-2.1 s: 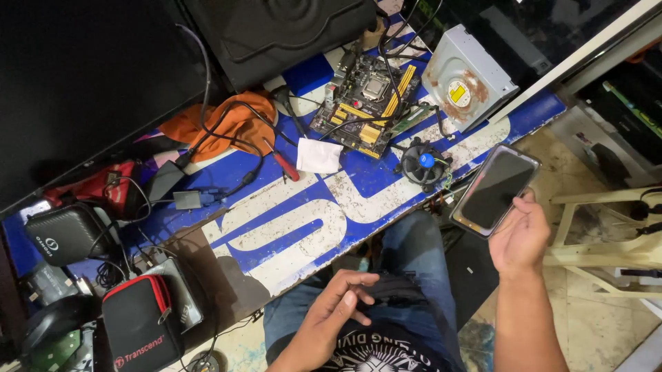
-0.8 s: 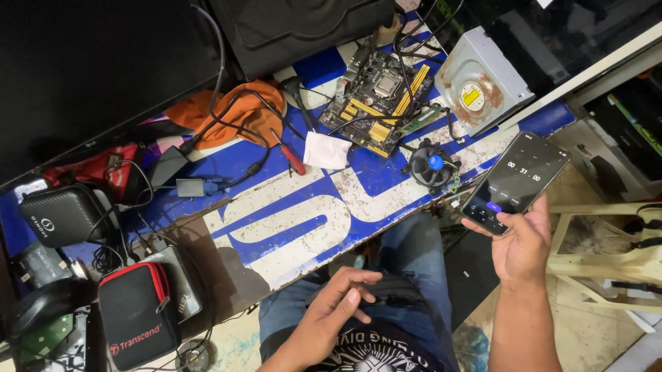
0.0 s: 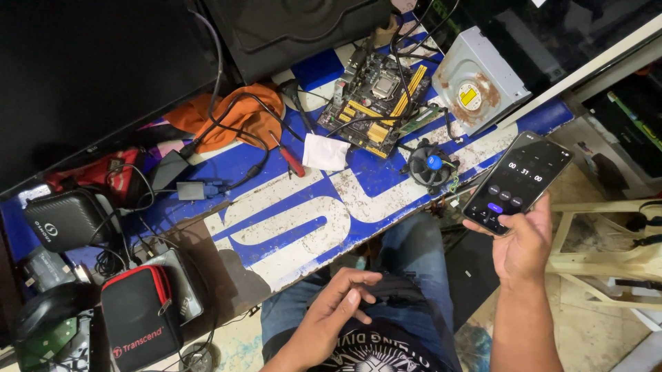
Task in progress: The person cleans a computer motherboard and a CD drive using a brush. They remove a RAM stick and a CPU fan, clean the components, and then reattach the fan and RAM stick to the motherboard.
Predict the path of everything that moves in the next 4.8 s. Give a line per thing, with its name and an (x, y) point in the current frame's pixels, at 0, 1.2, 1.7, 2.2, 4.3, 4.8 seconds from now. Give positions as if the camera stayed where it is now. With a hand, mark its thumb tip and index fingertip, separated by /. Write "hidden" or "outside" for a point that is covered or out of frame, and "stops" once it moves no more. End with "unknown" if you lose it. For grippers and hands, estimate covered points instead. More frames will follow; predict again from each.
black smartphone: (517, 184) (529, 180) (535, 174) (542, 149) (532, 131) (532, 131)
left hand: (357, 288)/(381, 276) (347, 271)/(368, 260) (350, 269)/(370, 259) (352, 262)/(370, 250) unknown
right hand: (505, 220)/(520, 176) (531, 203)/(536, 186) (548, 187)/(540, 172) (561, 154)/(552, 146) (476, 187)/(478, 180) (454, 195)/(455, 189)

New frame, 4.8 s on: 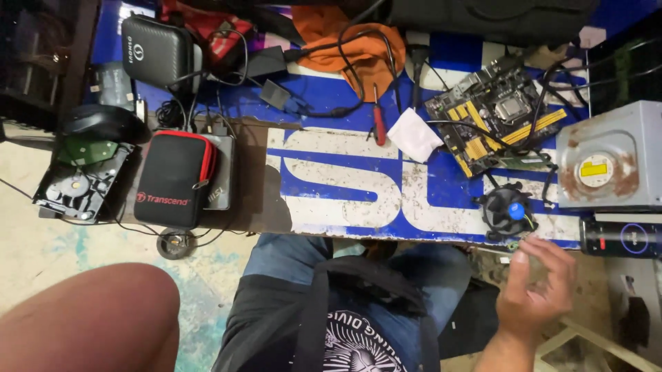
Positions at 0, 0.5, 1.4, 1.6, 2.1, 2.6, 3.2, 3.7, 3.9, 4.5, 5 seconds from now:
CPU fan with heatsink: (508, 211) (508, 211) (428, 190) (380, 152) (338, 123) (348, 134) (339, 129) (345, 137) (347, 135) (383, 138) (388, 143)
white tissue: (415, 135) (415, 135) (415, 135) (415, 135) (438, 122) (415, 177) outside outside outside hidden hidden
left hand: (426, 112)/(423, 100) (188, 337)/(174, 315) (401, 227)/(405, 141) (379, 179)/(374, 108) (329, 146)/(324, 99) (317, 145)/(343, 102) (315, 136)/(343, 100) (325, 148)/(347, 104) (327, 150)/(348, 104) (369, 171)/(370, 100) (377, 179)/(385, 114)
right hand: (523, 251)/(525, 246) (511, 234)/(542, 221) (417, 206)/(460, 159) (429, 166)/(428, 143) (447, 131)/(451, 118) (433, 179)/(427, 172) outside outside outside (458, 210)/(463, 200) (492, 156)/(524, 157)

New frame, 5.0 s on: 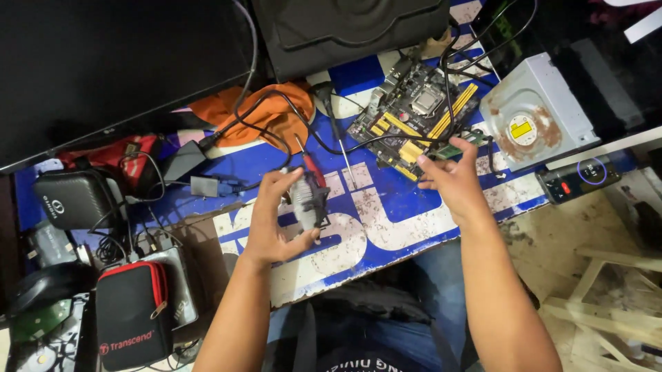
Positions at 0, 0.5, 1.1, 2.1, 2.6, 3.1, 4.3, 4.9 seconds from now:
CPU fan with heatsink: (309, 200) (304, 227) (303, 229) (303, 229) (303, 229) (303, 229) (303, 229) hidden
black and yellow motherboard: (414, 116) (414, 116) (414, 116) (414, 116) (407, 104) (418, 126) (414, 253) (323, 264)
black cable: (431, 139) (430, 143) (393, 55) (365, 29) (367, 13) (373, 12) (364, 118) (364, 118)
left hand: (320, 231)/(301, 170) (313, 253)/(314, 186) (357, 180)/(338, 146) (347, 101)/(339, 70) (356, 85)/(336, 65) (356, 89)/(335, 65) (362, 235)/(373, 204) (281, 300)/(303, 274)
right hand: (423, 157)/(455, 144) (422, 153)/(431, 132) (404, 60)/(411, 48) (424, 176)/(421, 166) (415, 121)/(406, 123) (433, 158)/(447, 141) (468, 300)/(455, 247) (479, 154)/(466, 147)

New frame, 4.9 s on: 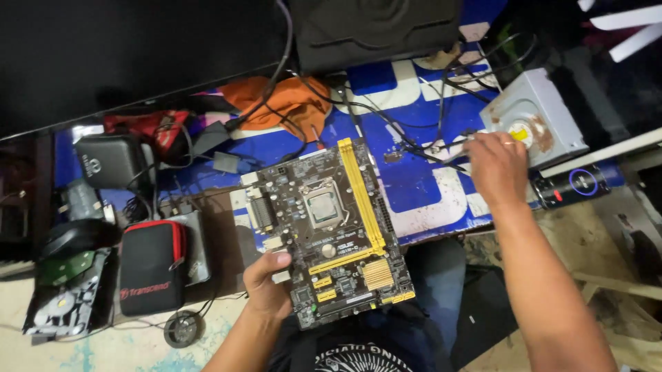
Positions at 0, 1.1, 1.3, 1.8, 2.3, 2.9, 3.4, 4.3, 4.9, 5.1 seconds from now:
black and yellow motherboard: (329, 234) (336, 248) (326, 238) (323, 243) (331, 244) (332, 246) (334, 248) (343, 251) (341, 250) (341, 246)
green RAM stick: hidden (410, 193) (395, 228) (425, 228) (413, 226) (436, 252) (407, 230) (391, 228) (386, 222) (384, 218)
left hand: (291, 256)/(312, 236) (292, 282)/(310, 246) (285, 274)/(299, 236) (287, 272)/(308, 237) (295, 284)/(304, 263) (296, 291)/(282, 284) (300, 298)/(280, 293) (321, 297)/(302, 294) (317, 290)/(297, 289) (316, 292)/(304, 280)
right hand: (479, 153)/(467, 146) (401, 211)/(402, 195) (379, 256)/(395, 231) (433, 244)/(446, 224) (417, 245)/(424, 223) (455, 260)/(448, 242) (405, 251)/(410, 237) (393, 252)/(392, 234) (401, 246)/(420, 206) (399, 259)/(406, 212)

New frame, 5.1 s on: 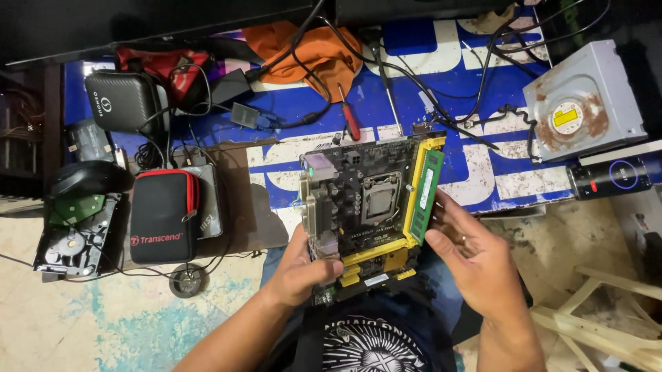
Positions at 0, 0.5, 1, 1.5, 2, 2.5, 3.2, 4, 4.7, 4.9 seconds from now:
black and yellow motherboard: (369, 219) (373, 221) (377, 223) (391, 230) (393, 247) (389, 247) (353, 223) (380, 244) (347, 191) (300, 161)
green RAM stick: (426, 194) (431, 196) (435, 198) (449, 226) (452, 240) (452, 241) (411, 184) (426, 200) (485, 154) (488, 159)
left hand: (342, 264)/(329, 250) (346, 275)/(340, 245) (357, 280)/(373, 225) (358, 295)/(352, 282) (350, 317)/(348, 299) (350, 312)/(349, 277) (315, 271)/(313, 254) (344, 259)/(355, 232) (307, 211)/(325, 188) (260, 196)/(279, 167)
right hand: (430, 239)/(442, 190) (429, 237)/(440, 194) (430, 240)/(437, 200) (476, 219)/(493, 160) (474, 234)/(474, 181) (472, 234)/(487, 181) (421, 251)/(436, 191) (424, 230)/(428, 237) (489, 172)/(491, 188) (490, 172)/(506, 180)

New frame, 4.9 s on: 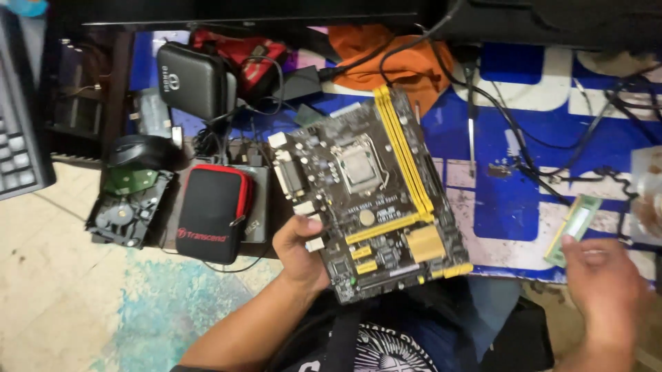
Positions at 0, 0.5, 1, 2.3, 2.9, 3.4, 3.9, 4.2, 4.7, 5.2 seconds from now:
CPU fan with heatsink: hidden hidden (575, 211) (438, 309) (431, 310) (430, 321) (524, 351) (490, 333) (492, 326) (491, 315)
black and yellow motherboard: (367, 196) (304, 147) (333, 189) (420, 262) (420, 258) (416, 266) (429, 299) (442, 319) (446, 318) (446, 310)
green RAM stick: (572, 229) (595, 251) (595, 251) (595, 251) (595, 251) (595, 251) (595, 251) (595, 251) (595, 251) hidden
left hand: (318, 225)/(342, 195) (240, 209)/(239, 156) (294, 223)/(305, 186) (403, 252)/(404, 212) (397, 253)/(382, 200) (396, 262)/(389, 211) (385, 299)/(395, 227) (409, 325)/(414, 250) (418, 324)/(413, 241) (415, 310)/(409, 229)
right hand: (565, 238)/(580, 250) (380, 232)/(377, 177) (555, 229)/(617, 179) (431, 344)/(479, 263) (448, 326)/(467, 238) (393, 297)/(440, 237) outside/(543, 276) (486, 354)/(484, 256) (485, 341)/(475, 253) (477, 331)/(477, 241)

